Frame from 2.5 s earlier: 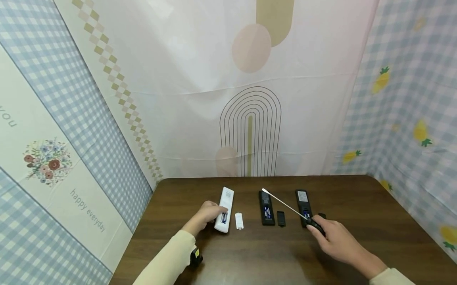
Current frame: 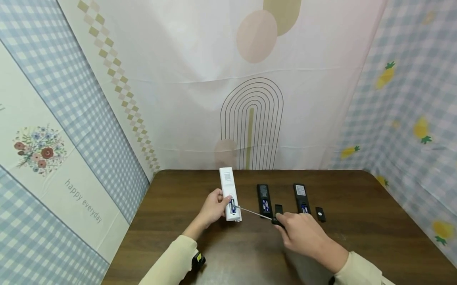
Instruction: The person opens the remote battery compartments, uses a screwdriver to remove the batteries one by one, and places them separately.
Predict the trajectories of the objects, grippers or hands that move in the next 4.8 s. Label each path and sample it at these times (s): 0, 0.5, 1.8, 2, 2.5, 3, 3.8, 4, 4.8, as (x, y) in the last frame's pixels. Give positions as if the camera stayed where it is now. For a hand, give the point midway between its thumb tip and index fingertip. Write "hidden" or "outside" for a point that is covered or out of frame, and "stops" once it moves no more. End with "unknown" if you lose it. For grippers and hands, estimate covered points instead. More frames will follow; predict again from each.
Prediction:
white remote control: (230, 194) (232, 194) (226, 192) (222, 191) (213, 201) (211, 202) (219, 192) (221, 189) (228, 190)
blue and silver battery: (233, 206) (235, 206) (211, 251) stops
blue and silver battery: (231, 207) (232, 207) (231, 203) (227, 201) (217, 212) (216, 213) (223, 203) (225, 201) (230, 202)
left hand: (232, 198) (234, 197) (229, 195) (225, 194) (215, 203) (213, 205) (222, 195) (225, 193) (231, 194)
right hand: (277, 224) (275, 219) (273, 216) (273, 217) (276, 223) (279, 221) (275, 222) (274, 221) (271, 223)

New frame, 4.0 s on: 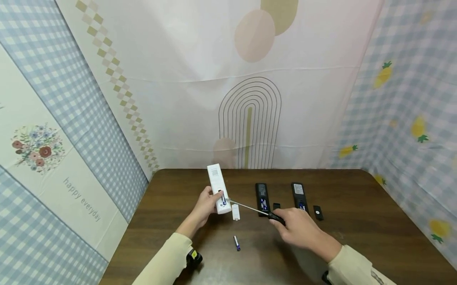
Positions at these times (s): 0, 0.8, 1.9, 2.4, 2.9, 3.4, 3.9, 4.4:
white remote control: (219, 188) (226, 189) (229, 189) (231, 188) (229, 189) stops
blue and silver battery: (224, 199) (229, 199) (231, 200) (233, 199) (232, 200) (230, 201) stops
left hand: (223, 192) (229, 193) (231, 194) (233, 193) (232, 194) (230, 194) stops

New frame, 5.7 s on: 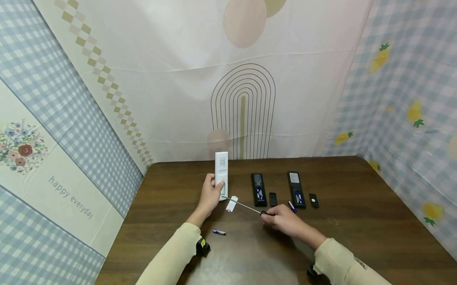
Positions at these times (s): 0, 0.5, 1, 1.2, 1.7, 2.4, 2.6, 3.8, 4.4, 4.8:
white remote control: (221, 176) (217, 177) (201, 207) (204, 225) (223, 250) (224, 224) (217, 218) (223, 216) (202, 211) (226, 209)
black-handled screwdriver: (253, 210) (253, 224) (265, 234) (274, 221) (274, 213) (273, 213) (276, 212) (275, 207) (282, 202) (285, 201)
blue and silver battery: (219, 232) (219, 232) (219, 232) (219, 232) (216, 257) (212, 284) (213, 276) hidden (223, 232) (225, 226)
left hand: (223, 179) (219, 179) (204, 207) (206, 225) (224, 253) (225, 224) (220, 218) (222, 214) (209, 213) (222, 220)
right hand: (264, 220) (269, 236) (284, 245) (291, 237) (290, 230) (289, 230) (291, 230) (287, 225) (293, 221) (294, 221)

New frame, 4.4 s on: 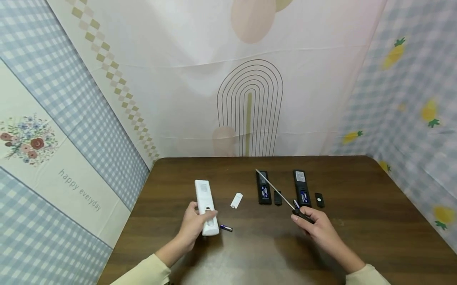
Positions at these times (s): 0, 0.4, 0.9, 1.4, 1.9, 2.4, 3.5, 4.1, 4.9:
white remote control: (206, 207) (230, 206) (239, 209) (228, 197) (227, 190) (216, 186) stops
black-handled screwdriver: (287, 201) (289, 200) (292, 201) (296, 197) (304, 193) (305, 193) (302, 194) (307, 193) (314, 195)
blue and silver battery: (226, 228) (229, 222) hidden hidden hidden (228, 203) stops
left hand: (213, 209) (226, 217) (227, 216) (218, 209) (224, 202) (221, 186) (215, 183) (214, 190) (233, 218)
right hand: (298, 220) (299, 220) (302, 220) (304, 217) (310, 214) (311, 214) (309, 214) (314, 212) (320, 214)

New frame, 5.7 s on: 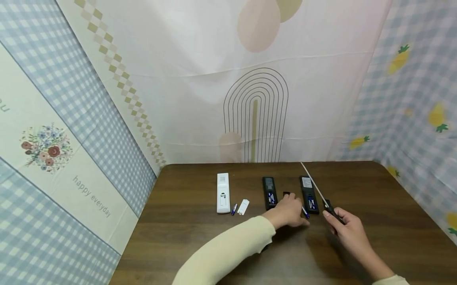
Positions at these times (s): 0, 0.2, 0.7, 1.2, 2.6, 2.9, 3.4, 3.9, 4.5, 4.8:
blue and silver battery: (305, 212) (300, 211) (287, 208) (274, 205) (233, 206) (234, 207) (234, 207) (234, 207) hidden hidden
left hand: (306, 215) (309, 208) (307, 209) (278, 207) (240, 206) (239, 204) (227, 205) (242, 203) (268, 193) (273, 191)

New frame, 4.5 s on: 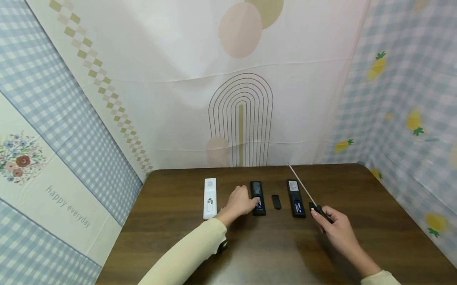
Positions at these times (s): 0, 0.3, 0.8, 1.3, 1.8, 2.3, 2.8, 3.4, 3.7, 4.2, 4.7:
black-handled screwdriver: (312, 199) (310, 199) (307, 198) (307, 196) (305, 196) (292, 200) (284, 213) (281, 217) (277, 219) (280, 215) (280, 213)
black remote control: (258, 198) (258, 198) (259, 199) (253, 199) (252, 198) (253, 193) (247, 188) stops
left hand: (255, 197) (260, 195) (261, 197) (256, 193) (255, 195) (257, 188) (249, 185) stops
right hand: (317, 216) (316, 216) (312, 214) (312, 213) (310, 212) (301, 213) (292, 222) (289, 225) (287, 229) (288, 223) (287, 221)

